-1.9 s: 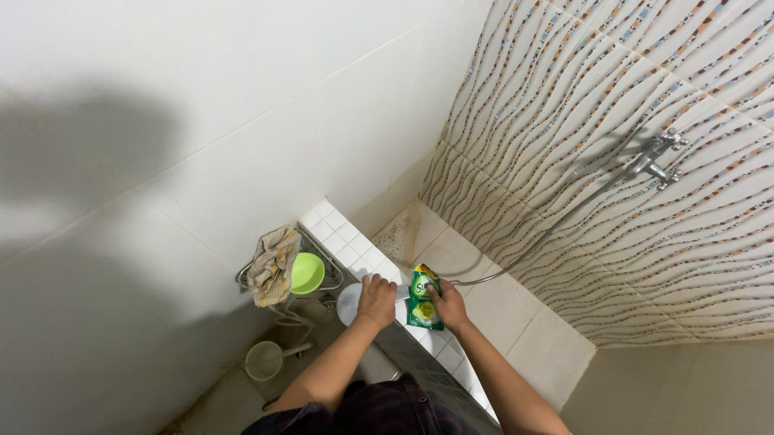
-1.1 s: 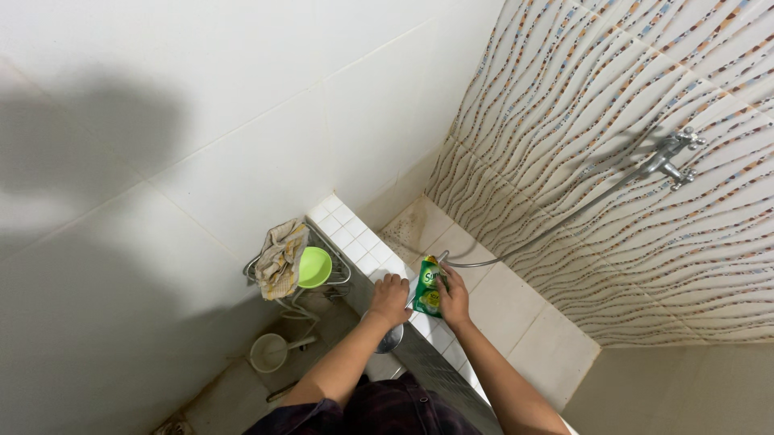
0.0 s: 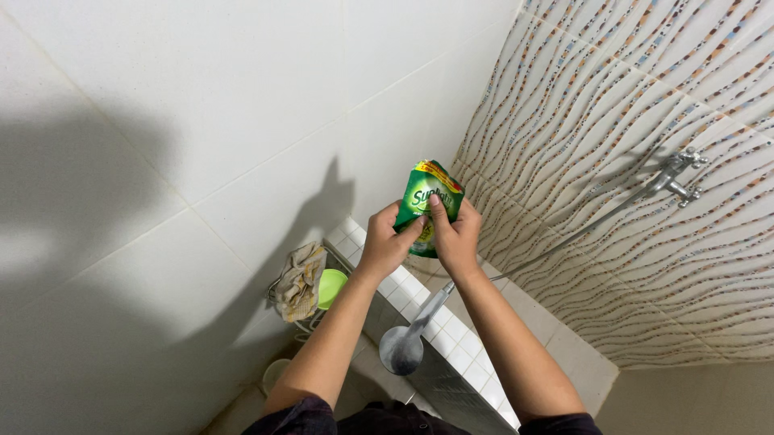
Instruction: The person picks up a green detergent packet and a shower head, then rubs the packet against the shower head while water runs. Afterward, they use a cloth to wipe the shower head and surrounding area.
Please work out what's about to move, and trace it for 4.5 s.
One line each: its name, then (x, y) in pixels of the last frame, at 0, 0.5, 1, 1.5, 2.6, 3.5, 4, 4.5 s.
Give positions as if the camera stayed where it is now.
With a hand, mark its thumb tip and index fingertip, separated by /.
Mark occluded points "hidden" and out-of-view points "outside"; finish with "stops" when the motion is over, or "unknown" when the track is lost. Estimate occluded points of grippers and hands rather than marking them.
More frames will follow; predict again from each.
green detergent packet: (428, 205) (408, 162) (366, 131) (301, 94) (298, 105) (328, 81) (333, 66) (341, 69)
left hand: (424, 219)/(426, 212) (392, 168)/(394, 182) (349, 161)/(345, 153) (286, 123)/(284, 123) (280, 107)/(279, 117) (314, 96)/(315, 98) (324, 89)/(316, 82) (321, 70)/(318, 91)
right hand: (433, 196)/(429, 202) (405, 179)/(404, 177) (362, 178)/(365, 161) (299, 124)/(306, 122) (287, 60)/(294, 72) (322, 74)/(325, 76) (333, 82)/(335, 76) (341, 103)/(341, 93)

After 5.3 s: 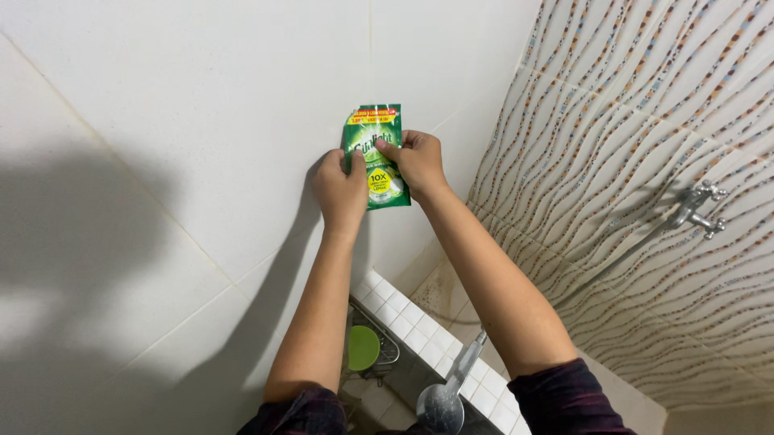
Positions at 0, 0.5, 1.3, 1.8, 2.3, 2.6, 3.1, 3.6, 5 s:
green detergent packet: (376, 156) (399, 157) (406, 132) (415, 131) (418, 124) (425, 119) (424, 109) (435, 108) (447, 110)
left hand: (357, 151)/(355, 168) (378, 139)/(377, 154) (392, 140)/(391, 148) (404, 140)/(398, 152) (399, 127)/(395, 133) (405, 135)/(392, 135) (412, 125)/(406, 140) (412, 102)/(411, 114) (431, 94)/(425, 106)
right hand: (377, 139)/(382, 144) (395, 127)/(396, 134) (403, 145)/(405, 145) (414, 130)/(413, 129) (414, 114)/(417, 119) (420, 117)/(425, 113) (418, 125)/(422, 129) (437, 108)/(433, 116) (453, 102)/(451, 112)

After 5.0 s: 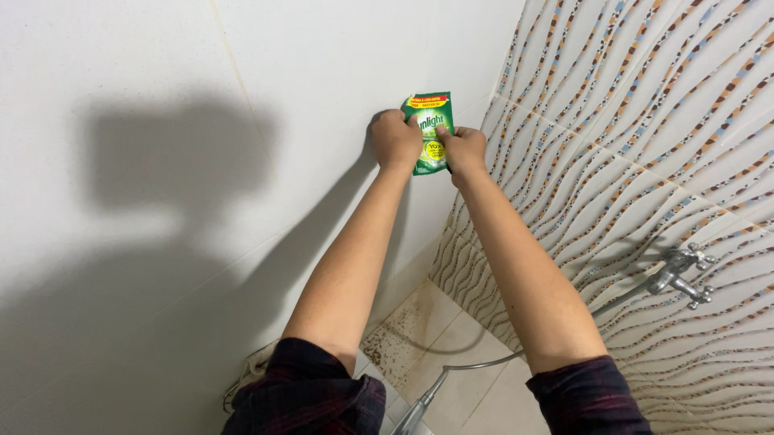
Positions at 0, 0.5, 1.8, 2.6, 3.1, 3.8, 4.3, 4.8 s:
green detergent packet: (429, 133) (437, 126) (416, 139) (373, 149) (357, 153) (333, 154) (286, 164) (319, 221)
left hand: (414, 115)/(407, 125) (424, 131)/(422, 139) (402, 138)/(398, 155) (351, 133)/(353, 149) (340, 137)/(339, 150) (315, 146)/(315, 162) (275, 163)/(275, 171) (323, 221)/(318, 212)
right hand: (438, 126)/(435, 135) (446, 120)/(441, 131) (406, 138)/(419, 144) (361, 141)/(375, 148) (354, 135)/(359, 138) (322, 136)/(340, 141) (297, 147)/(301, 146) (335, 199)/(341, 209)

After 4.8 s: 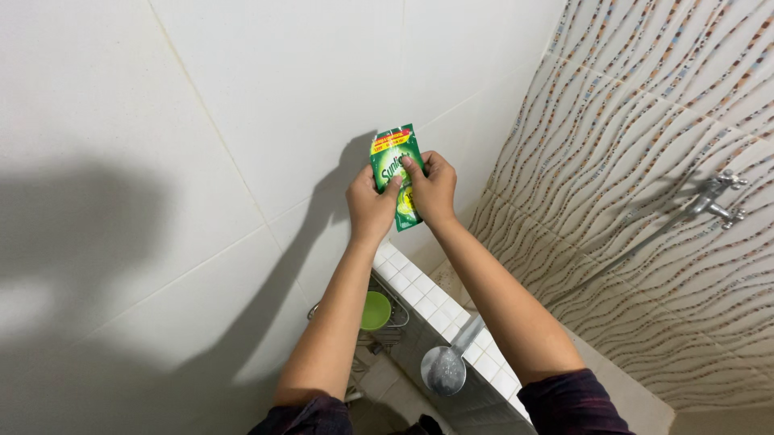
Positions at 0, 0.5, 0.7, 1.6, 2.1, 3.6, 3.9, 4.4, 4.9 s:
green detergent packet: (397, 176) (425, 230) (444, 267) (448, 312) (448, 324) (467, 336) stops
beige cloth: (362, 315) (362, 315) (362, 315) (362, 315) (362, 315) (367, 330) (354, 319) (350, 332) (365, 328)
left hand: (399, 177)/(394, 169) (420, 228)/(416, 221) (439, 275)/(437, 267) (439, 307)/(433, 301) (438, 321)/(430, 312) (387, 305)/(377, 297) (361, 328)/(349, 317) (365, 350)/(353, 339) (377, 325)/(363, 315)
right hand: (405, 158)/(410, 168) (425, 229)/(428, 226) (446, 261)/(447, 262) (472, 337)/(472, 318) (476, 367)/(468, 353) (397, 307)/(395, 297) (372, 314)/(361, 304) (367, 315)/(358, 303) (379, 298)/(380, 291)

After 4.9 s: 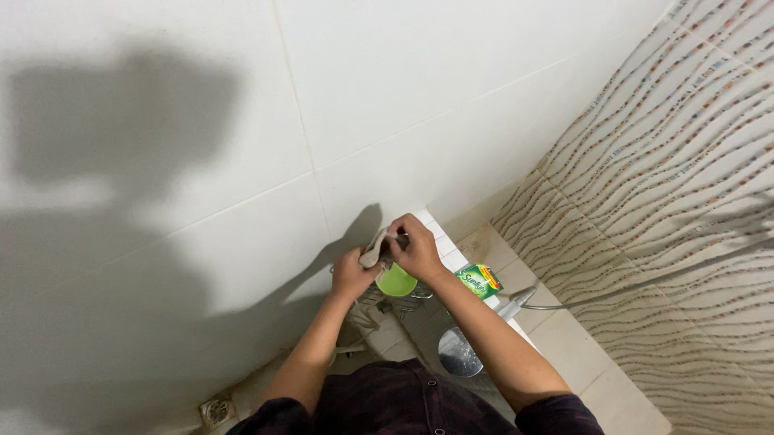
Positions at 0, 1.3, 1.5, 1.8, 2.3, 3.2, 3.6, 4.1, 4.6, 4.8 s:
chrome handheld shower head: (463, 347) (463, 347) (463, 347) (459, 352) (453, 365) (712, 427) outside (770, 351) outside outside
beige cloth: (374, 254) (552, 335) (588, 360) (581, 359) (546, 352) (631, 353) (703, 329) outside (730, 297) (720, 304)
left hand: (384, 266)/(371, 254) (518, 288)/(518, 289) (492, 313)/(497, 305) (490, 333)/(493, 330) (479, 342)/(480, 341) (583, 354)/(594, 341) (633, 327)/(637, 315) (676, 349)/(669, 332) (655, 353)/(662, 328) (667, 351)/(682, 327)
right hand: (391, 238)/(393, 231) (586, 349)/(581, 327) (608, 367)/(599, 352) (605, 372)/(603, 351) (566, 359)/(559, 347) (641, 383)/(642, 354) (677, 366)/(688, 329) (738, 378)/outside (684, 329)/(716, 291) (678, 336)/(704, 302)

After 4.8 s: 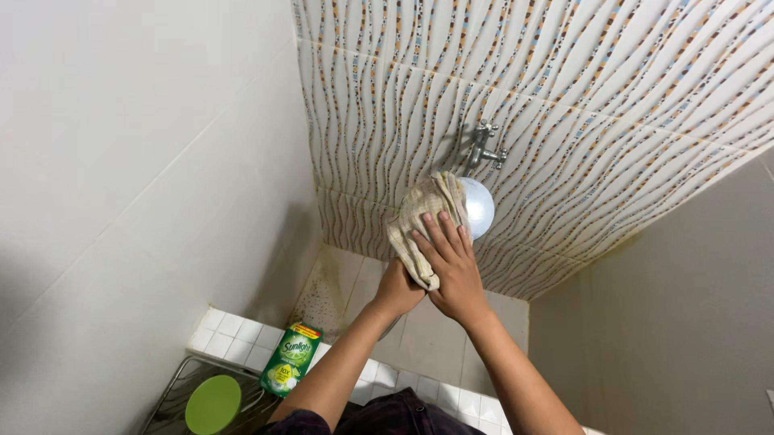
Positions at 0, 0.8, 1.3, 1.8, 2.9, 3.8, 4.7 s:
chrome handheld shower head: (469, 213) (453, 218) (488, 195) (463, 238) (475, 158) (435, 154) (432, 172)
beige cloth: (426, 225) (482, 180) (438, 208) (505, 180) (464, 204) (440, 241) (441, 254)
left hand: (435, 274)/(433, 249) (444, 254)/(449, 243) (438, 256)/(445, 247) (448, 244)/(463, 239) (431, 232)/(452, 220) (418, 227)/(435, 214) (417, 236)/(434, 223)
right hand: (420, 267)/(415, 232) (472, 208)/(486, 169) (431, 254)/(432, 212) (478, 224)/(502, 187) (438, 246)/(458, 210) (417, 274)/(439, 236) (424, 279)/(438, 248)

